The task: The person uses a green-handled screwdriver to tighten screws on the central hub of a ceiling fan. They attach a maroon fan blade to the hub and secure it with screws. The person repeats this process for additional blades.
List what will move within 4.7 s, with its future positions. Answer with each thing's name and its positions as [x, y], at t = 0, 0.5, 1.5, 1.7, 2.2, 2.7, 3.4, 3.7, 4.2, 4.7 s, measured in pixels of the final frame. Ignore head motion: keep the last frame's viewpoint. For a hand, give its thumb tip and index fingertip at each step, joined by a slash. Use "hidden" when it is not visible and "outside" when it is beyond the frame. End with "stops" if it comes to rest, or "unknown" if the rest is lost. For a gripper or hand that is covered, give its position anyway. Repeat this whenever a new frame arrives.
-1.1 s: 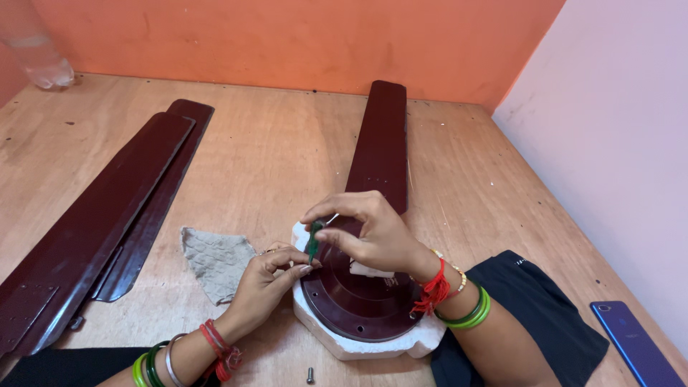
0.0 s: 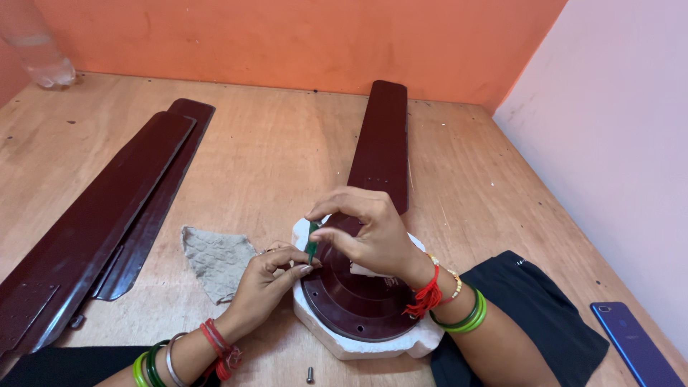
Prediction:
right hand: [317, 234]/[314, 218] [320, 241]/[299, 226] [313, 238]/[304, 225] [318, 241]/[302, 220] [318, 238]/[305, 223] [317, 249]/[305, 220] [321, 240]/[308, 228] [320, 244]/[305, 231] [322, 242]/[311, 221] [326, 246]/[310, 223]

